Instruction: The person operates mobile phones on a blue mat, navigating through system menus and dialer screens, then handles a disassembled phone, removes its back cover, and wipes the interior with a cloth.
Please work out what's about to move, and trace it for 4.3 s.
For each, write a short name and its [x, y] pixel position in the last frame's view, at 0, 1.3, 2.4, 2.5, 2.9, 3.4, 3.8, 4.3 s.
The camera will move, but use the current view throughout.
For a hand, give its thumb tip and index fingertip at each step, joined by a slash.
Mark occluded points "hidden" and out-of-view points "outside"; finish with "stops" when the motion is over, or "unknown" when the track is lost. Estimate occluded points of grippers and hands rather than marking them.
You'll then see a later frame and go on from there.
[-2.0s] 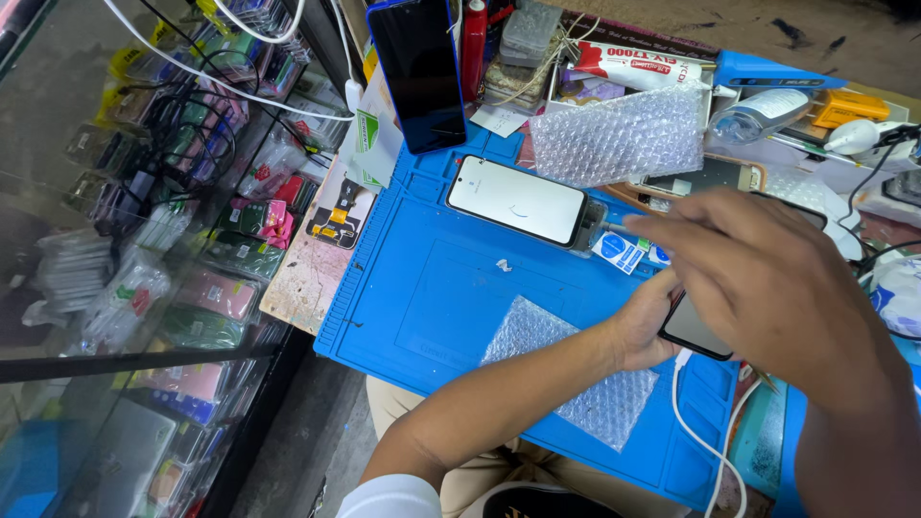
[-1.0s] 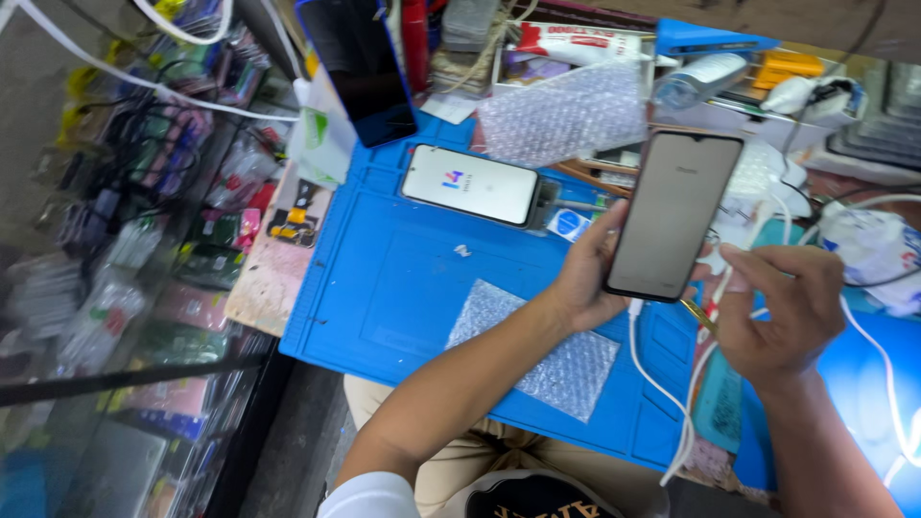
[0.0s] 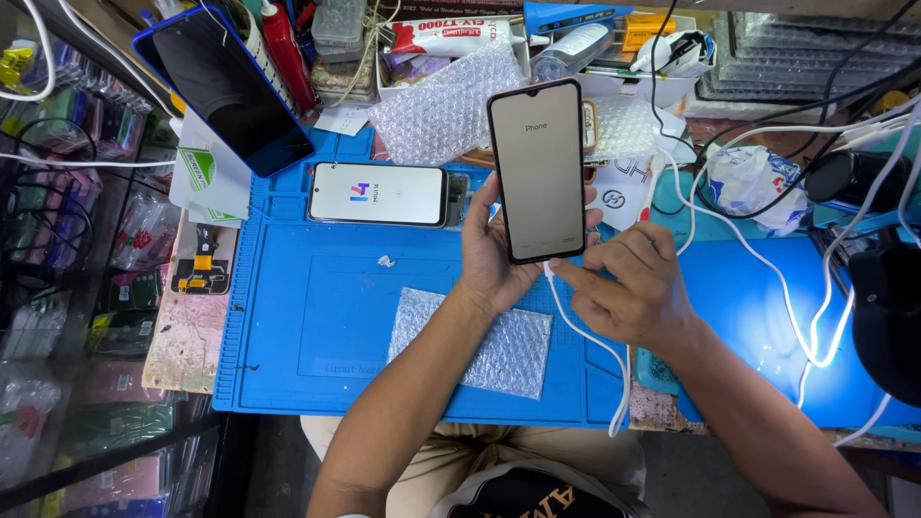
pink smartphone: [540, 171] [553, 175] [552, 176] [552, 177] [553, 180] [555, 178] [561, 181] [569, 184]
left hand: [488, 175]/[571, 171] [498, 175]/[579, 173] [497, 178]/[578, 174] [497, 178]/[578, 173] [501, 180]/[581, 181] [502, 179]/[577, 179] [508, 183]/[581, 186] [519, 187]/[587, 185]
right hand: [584, 280]/[554, 265] [560, 285]/[533, 262] [561, 288]/[538, 267] [561, 287]/[538, 267] [605, 229]/[610, 190] [555, 263]/[603, 161] [550, 257]/[603, 163] [553, 266]/[613, 166]

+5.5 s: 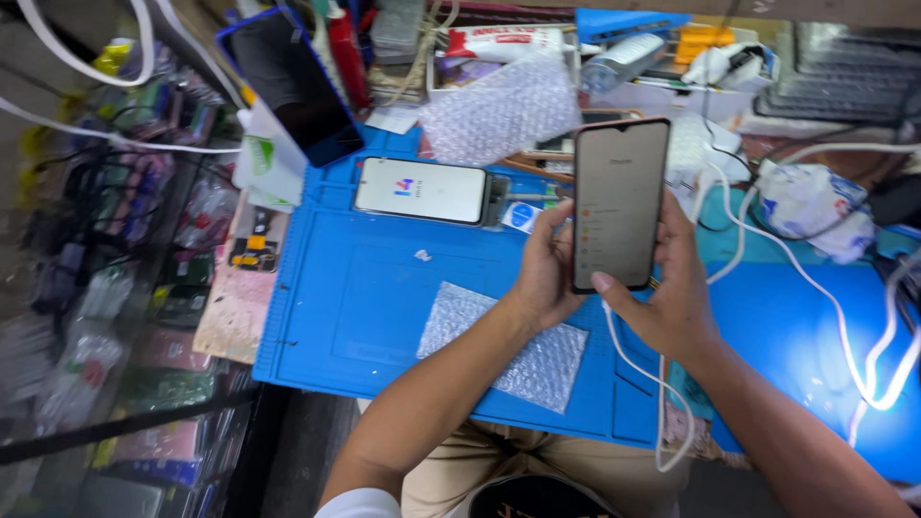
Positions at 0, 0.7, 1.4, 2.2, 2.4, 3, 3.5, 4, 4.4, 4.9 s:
pink smartphone: [619, 206] [612, 202] [619, 206] [611, 204] [604, 209] [611, 213] [601, 213] [609, 214] [607, 221] [602, 230]
left hand: [569, 201]/[641, 208] [560, 200]/[632, 200] [569, 202]/[642, 209] [560, 198]/[640, 210] [555, 203]/[631, 210] [557, 204]/[621, 220] [551, 206]/[624, 215] [560, 201]/[637, 216] [558, 203]/[641, 218] [554, 211]/[624, 227]
right hand: [599, 278]/[662, 185] [597, 280]/[652, 180] [619, 252]/[656, 196] [626, 250]/[641, 189] [626, 260]/[640, 195] [639, 269]/[651, 203] [612, 265]/[637, 203] [721, 231]/[706, 238] [718, 260]/[697, 258] [672, 252]/[669, 236]

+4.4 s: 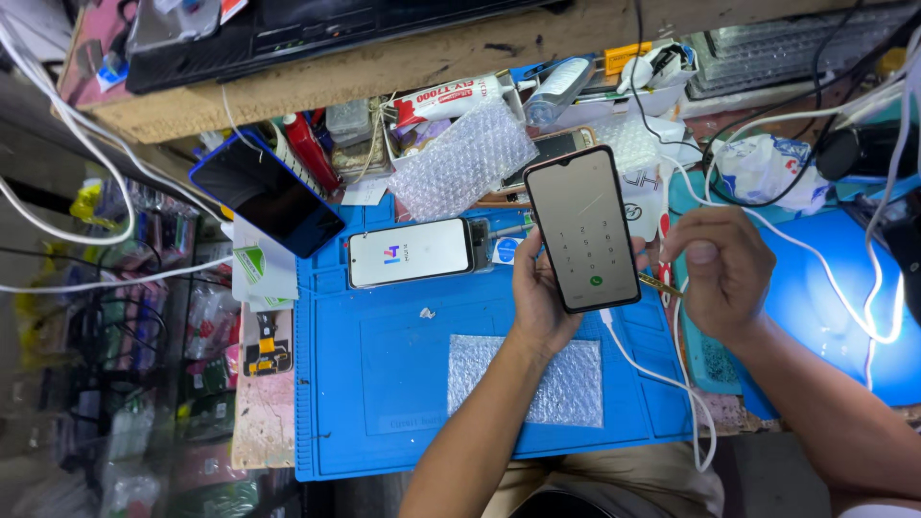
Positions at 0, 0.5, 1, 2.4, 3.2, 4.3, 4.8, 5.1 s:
pink smartphone: [584, 230] [583, 238] [577, 239] [561, 231] [567, 215] stops
left hand: [534, 227]/[615, 218] [534, 234]/[603, 228] [529, 235]/[602, 223] [514, 233]/[593, 217] [518, 219]/[583, 204] [518, 214]/[591, 193] stops
right hand: [693, 243]/[676, 243] [651, 245]/[643, 231] [674, 246]/[656, 243] [623, 282]/[601, 268] [615, 267]/[596, 235] [604, 271]/[580, 255] [620, 268]/[592, 255] [605, 274]/[577, 257]

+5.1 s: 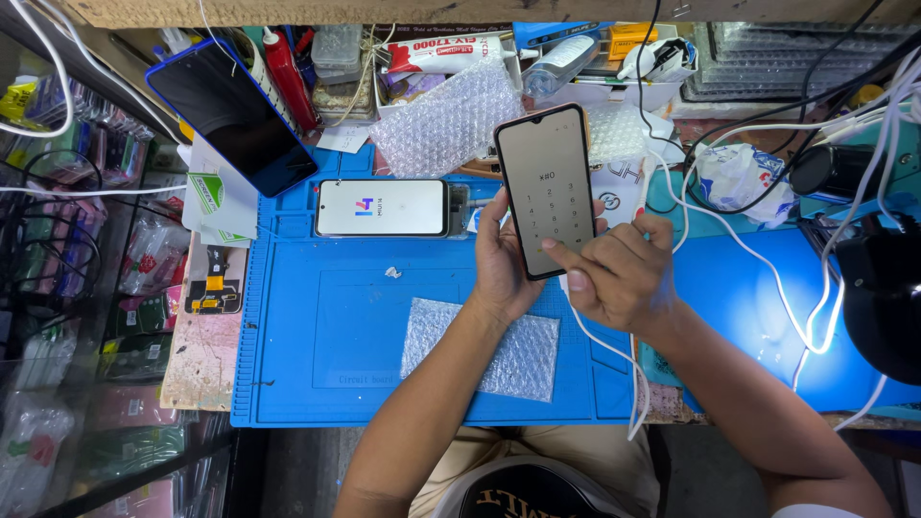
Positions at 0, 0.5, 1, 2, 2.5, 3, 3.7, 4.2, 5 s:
left hand: [497, 189]/[577, 183] [494, 187]/[573, 180] [489, 187]/[570, 179] [497, 202]/[554, 185] [491, 191]/[559, 189] [500, 192]/[574, 191] stops
right hand: [575, 261]/[550, 240] [606, 244]/[579, 226] [600, 253]/[575, 233] [640, 231]/[606, 209] [644, 219]/[606, 206] [648, 220]/[604, 204] [643, 222]/[599, 205] [578, 263]/[587, 184] [580, 278]/[579, 183]

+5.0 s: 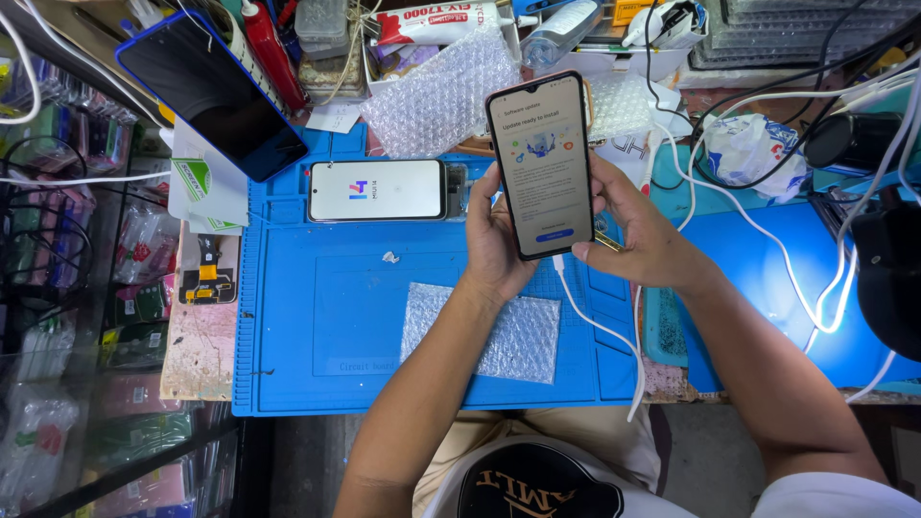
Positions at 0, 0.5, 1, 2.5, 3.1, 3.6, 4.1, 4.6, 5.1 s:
pink smartphone: [544, 165] [570, 180] [565, 172] [544, 166] [570, 152] stops
left hand: [489, 167]/[568, 157] [519, 172]/[577, 169] [513, 165]/[585, 159] [490, 161]/[569, 154] [546, 170]/[546, 135] stops
right hand: [577, 252]/[574, 152] [556, 137]/[582, 53] [603, 130]/[606, 65] [581, 245]/[568, 161] [653, 178]/[591, 128] [690, 158]/[586, 125] [688, 157]/[583, 131] stops

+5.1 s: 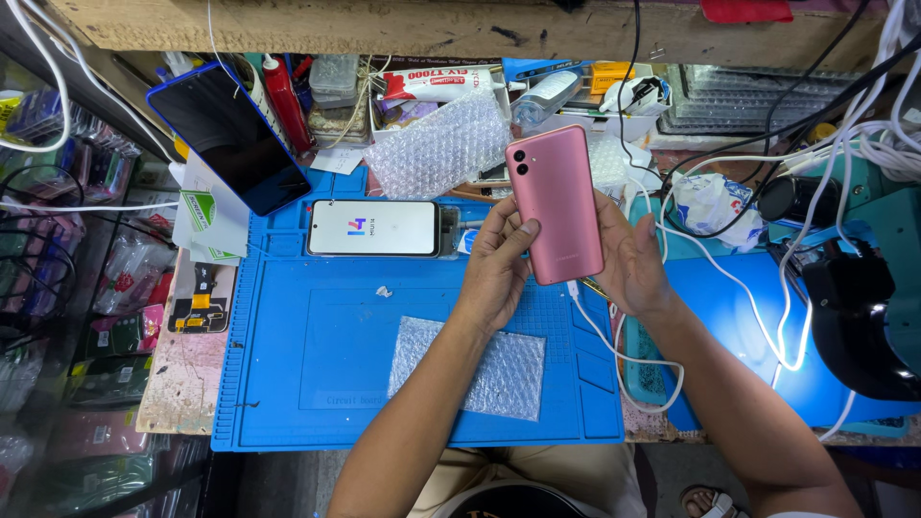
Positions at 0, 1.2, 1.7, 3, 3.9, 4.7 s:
pink smartphone: [557, 206] [501, 224] [512, 208] [638, 189] [711, 131] [719, 150]
left hand: [534, 222]/[535, 191] [461, 214]/[525, 204] [457, 195]/[536, 183] [581, 146]/[674, 168] [626, 84]/[766, 85] [641, 109]/[749, 110]
right hand: [656, 217]/[569, 187] [666, 213]/[583, 188] [572, 262]/[572, 219] [674, 206]/[667, 166] [764, 282]/[811, 215] [662, 272]/[721, 176]

